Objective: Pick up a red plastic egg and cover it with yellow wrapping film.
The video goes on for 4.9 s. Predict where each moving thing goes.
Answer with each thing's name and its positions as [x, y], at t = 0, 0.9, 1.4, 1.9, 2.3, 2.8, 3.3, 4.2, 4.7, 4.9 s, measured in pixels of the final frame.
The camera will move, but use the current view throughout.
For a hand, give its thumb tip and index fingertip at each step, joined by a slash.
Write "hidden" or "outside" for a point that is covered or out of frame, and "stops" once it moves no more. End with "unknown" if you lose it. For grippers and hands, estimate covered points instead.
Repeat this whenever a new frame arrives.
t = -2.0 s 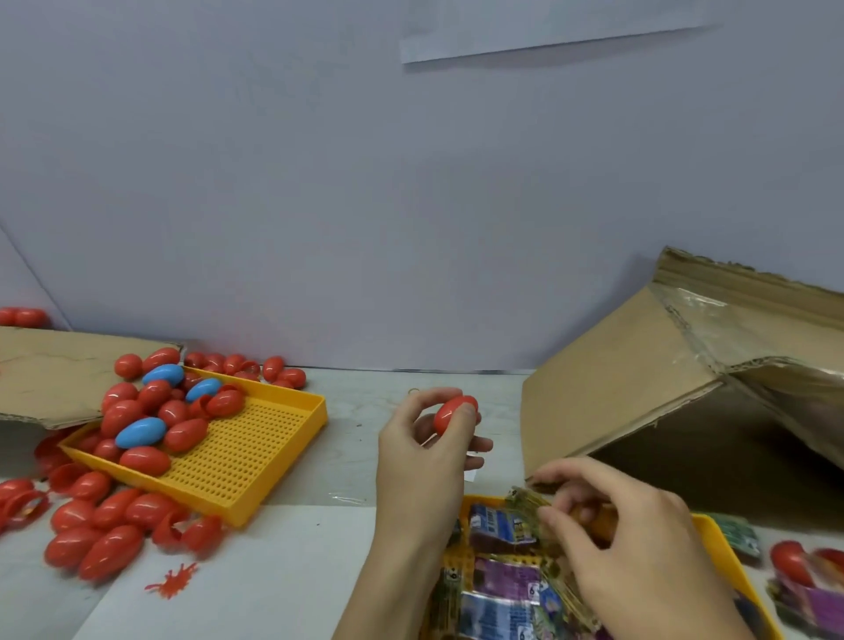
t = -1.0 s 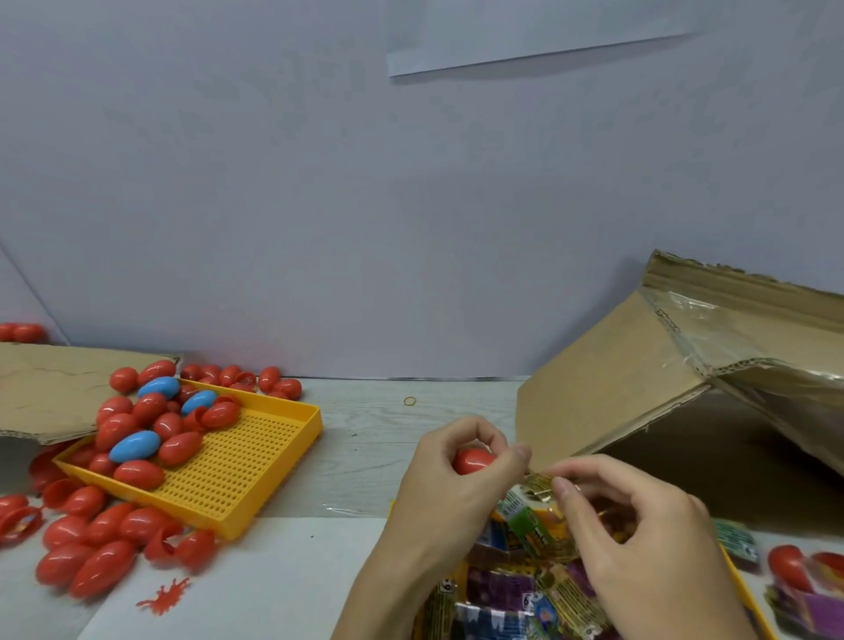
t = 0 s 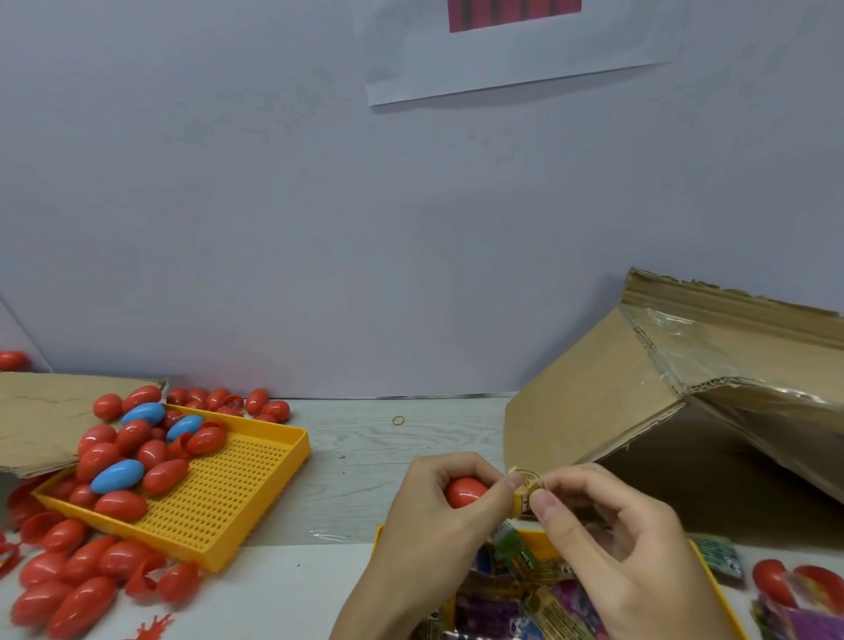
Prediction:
red plastic egg: [466, 494] [477, 498] [486, 449] [475, 445] [466, 428] [433, 427] [476, 484] [493, 494] [498, 492] [500, 494]
yellow wrapping film: [525, 490] [551, 492] [558, 486] [559, 485] [559, 485] [559, 485] [560, 479] [534, 492] stops
left hand: [527, 471]/[520, 507] [501, 438]/[520, 498] [517, 470]/[494, 427] [516, 468]/[480, 420] [480, 435]/[465, 402] [427, 419]/[480, 406] [497, 471]/[498, 461] [530, 476]/[532, 491] [535, 482]/[534, 492] [540, 485]/[537, 493]
right hand: [532, 523]/[516, 505] [574, 495]/[544, 507] [570, 486]/[546, 481] [572, 484]/[548, 476] [570, 486]/[546, 481] [571, 485]/[547, 479] [583, 484]/[555, 488] [524, 498]/[540, 466] [529, 520]/[528, 458] [538, 507]/[552, 450]

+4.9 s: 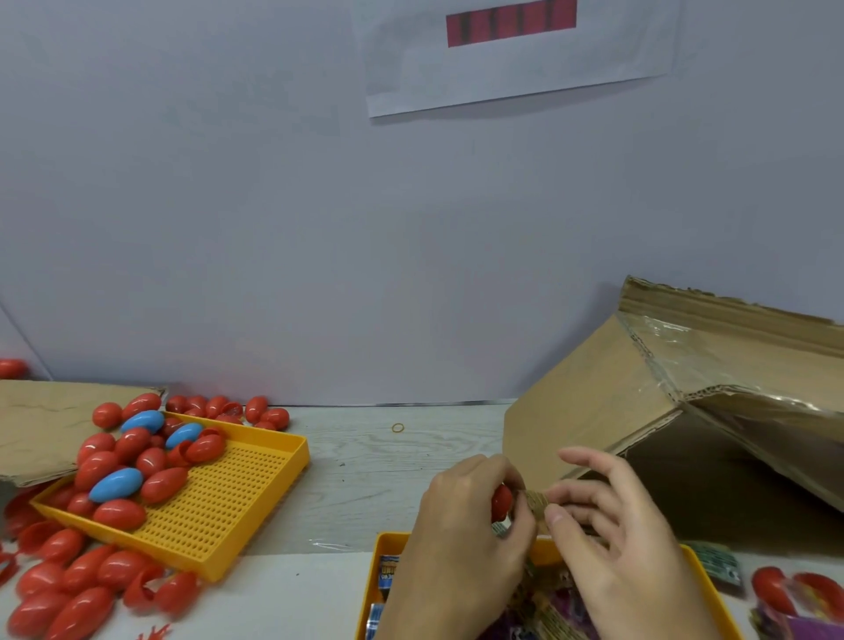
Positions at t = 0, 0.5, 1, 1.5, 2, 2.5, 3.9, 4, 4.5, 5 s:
red plastic egg: [500, 501] [508, 516] [507, 510] [483, 478] [461, 479] [470, 487] [515, 474] [518, 477] [523, 481] [524, 482]
yellow wrapping film: [534, 504] [568, 507] [573, 514] [547, 481] [509, 469] [517, 480] [568, 464] [567, 464] [552, 470] [553, 484]
left hand: [539, 493]/[536, 501] [561, 525]/[568, 511] [587, 528]/[558, 532] [536, 483]/[527, 481] [505, 463]/[498, 469] [508, 461]/[509, 471] [538, 493]/[518, 447] [542, 503]/[517, 462] [556, 496]/[541, 462] [548, 513]/[524, 457]
right hand: [538, 515]/[551, 458] [560, 517]/[574, 436] [581, 509]/[573, 443] [567, 512]/[557, 441] [546, 512]/[543, 476] [516, 521]/[509, 487] [575, 474]/[573, 485] [571, 475]/[569, 488] [552, 490]/[555, 493] [546, 489]/[553, 491]

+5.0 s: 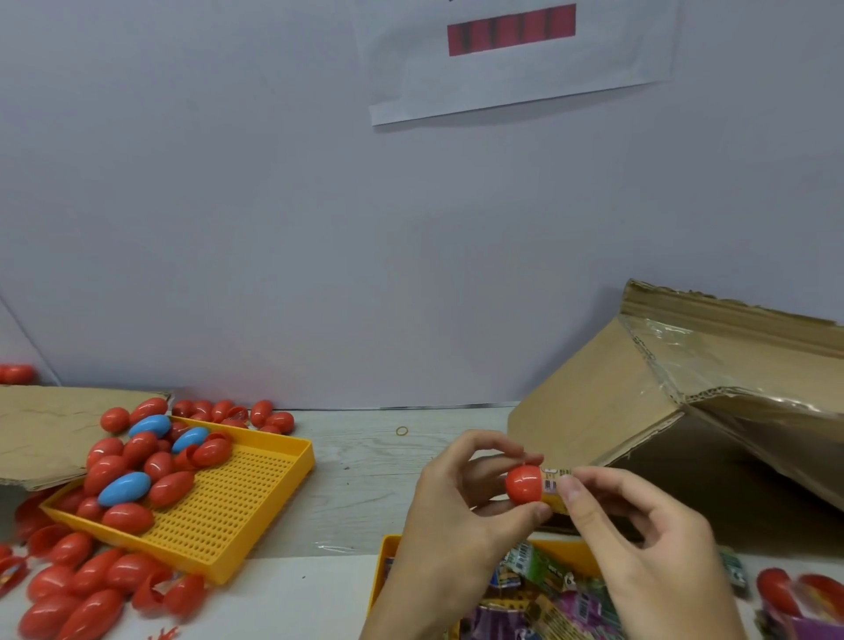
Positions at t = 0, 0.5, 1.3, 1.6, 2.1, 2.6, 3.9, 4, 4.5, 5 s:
red plastic egg: [527, 484] [542, 497] [530, 483] [539, 485] [536, 488] [529, 492] [532, 487] [530, 490] [538, 500] [541, 498]
yellow wrapping film: [557, 486] [566, 496] [550, 479] [558, 480] [548, 483] [540, 486] [543, 477] [540, 481] [549, 486] [546, 486]
left hand: [552, 514]/[527, 459] [562, 516]/[549, 467] [552, 500]/[537, 459] [562, 502]/[548, 463] [570, 498]/[558, 464] [575, 507]/[564, 478] [560, 488]/[573, 483] [556, 490]/[570, 486] [556, 466]/[571, 493] [548, 481]/[567, 497]
right hand: [550, 491]/[557, 493] [561, 484]/[564, 476] [550, 508]/[549, 487] [526, 552]/[541, 481] [527, 556]/[537, 490] [521, 553]/[527, 487] [521, 559]/[527, 482] [522, 564]/[526, 484] [513, 552]/[527, 481] [529, 553]/[534, 480]

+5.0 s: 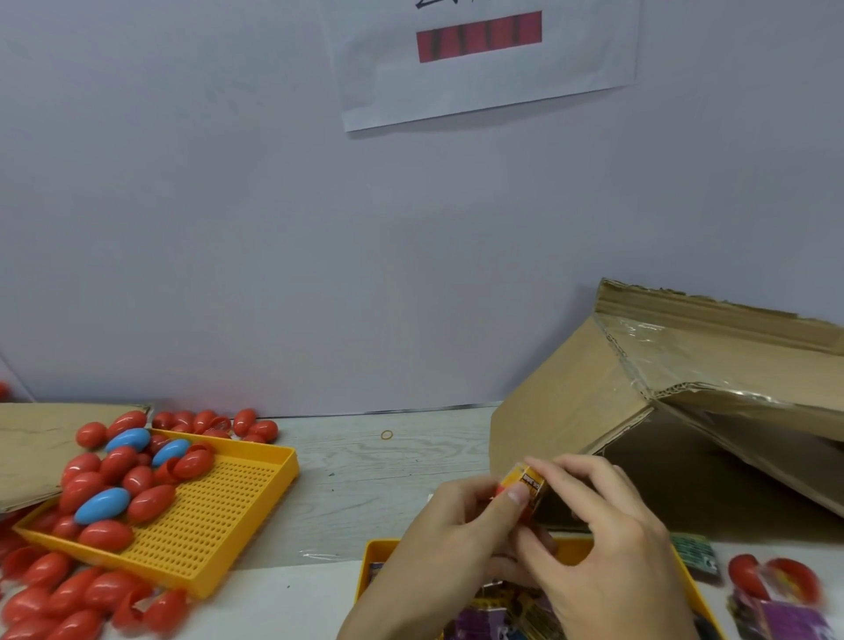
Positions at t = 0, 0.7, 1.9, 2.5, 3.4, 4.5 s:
red plastic egg: [520, 496] [519, 497] [527, 483] [542, 493] [543, 484] [526, 483]
yellow wrapping film: [525, 484] [524, 488] [535, 473] [546, 485] [544, 494] [526, 481]
left hand: [525, 480]/[545, 494] [557, 490]/[561, 492] [551, 488]/[543, 473] [542, 480]/[558, 482] [548, 485]/[562, 486] [522, 462]/[551, 490]
right hand: [510, 552]/[513, 479] [516, 561]/[519, 490] [517, 540]/[533, 470] [517, 533]/[534, 474] [519, 523]/[535, 466] [494, 539]/[510, 456]

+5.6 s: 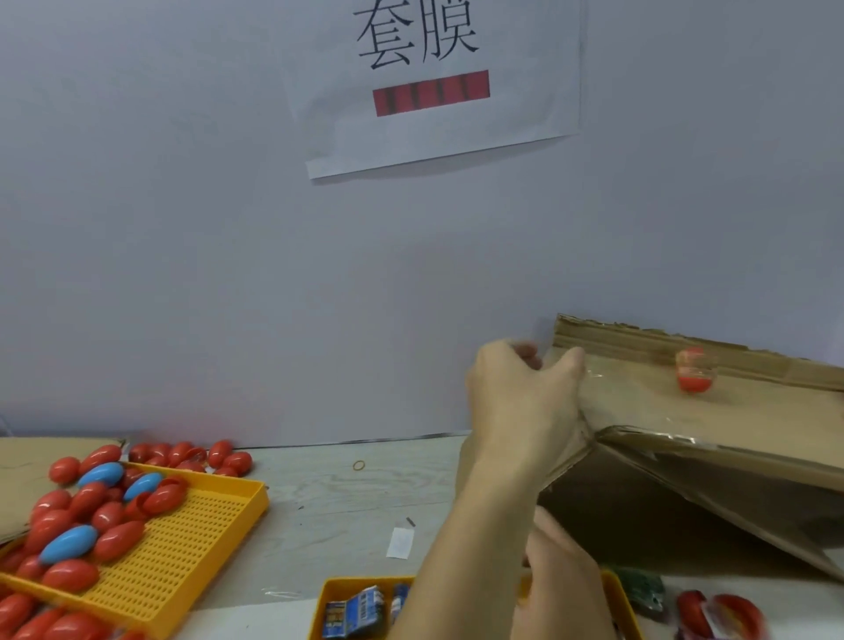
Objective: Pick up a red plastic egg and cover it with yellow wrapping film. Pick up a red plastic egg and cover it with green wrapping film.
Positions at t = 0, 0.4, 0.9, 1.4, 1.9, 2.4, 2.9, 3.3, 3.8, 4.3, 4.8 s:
red plastic egg: [237, 462] [237, 462] [266, 478] [306, 502] [365, 536] [375, 546] [405, 568] [391, 562] [403, 565] stops
green wrapping film: hidden [469, 586] [469, 586] [469, 586] [466, 573] [497, 557] [485, 550] [470, 535] [477, 540] [474, 542] [482, 541]
left hand: [577, 350]/[543, 349] [307, 440]/[309, 431] [251, 465]/[245, 449] [308, 447]/[311, 435] [406, 518]/[379, 488] [401, 541]/[420, 509] [472, 536]/[469, 550] [459, 526]/[456, 543] [466, 534]/[466, 544] [463, 531]/[466, 540] [470, 535]/[466, 547]
right hand: [469, 538]/[474, 486] [460, 589]/[441, 559] [470, 587]/[445, 562] [504, 561]/[462, 567] [433, 578]/[442, 502] [478, 564]/[471, 520] [476, 549]/[473, 514] [466, 548]/[460, 547] [471, 549]/[464, 534] [466, 565]/[452, 523] [472, 545]/[466, 518]

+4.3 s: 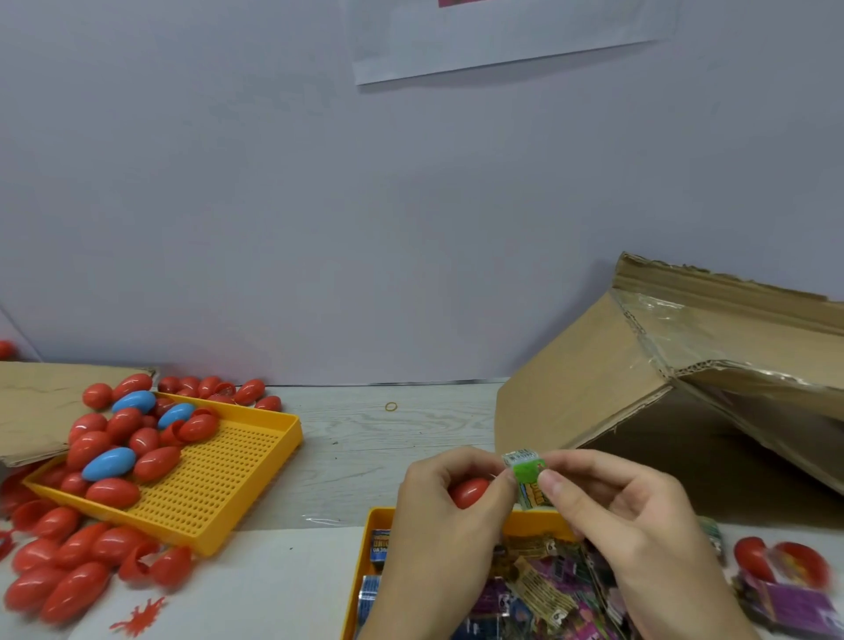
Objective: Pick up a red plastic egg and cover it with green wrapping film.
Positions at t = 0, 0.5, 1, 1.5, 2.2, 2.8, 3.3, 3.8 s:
red plastic egg: [471, 492] [471, 496] [472, 460] [504, 456] [517, 473] [514, 466] [524, 468] [525, 475]
green wrapping film: [529, 478] [539, 477] [559, 454] [561, 453] [550, 464] [540, 466] [550, 473] [551, 476]
left hand: [526, 464]/[532, 473] [535, 468]/[533, 478] [515, 469]/[485, 423] [537, 471]/[515, 432] [520, 462]/[528, 449] [545, 485]/[523, 454] [551, 481]/[538, 452] [554, 502]/[536, 457]
right hand: [543, 493]/[522, 453] [552, 474]/[538, 449] [570, 455]/[557, 445] [571, 452]/[560, 437] [560, 466]/[549, 435] [561, 465]/[542, 433] [556, 469]/[539, 450] [551, 468]/[537, 452]

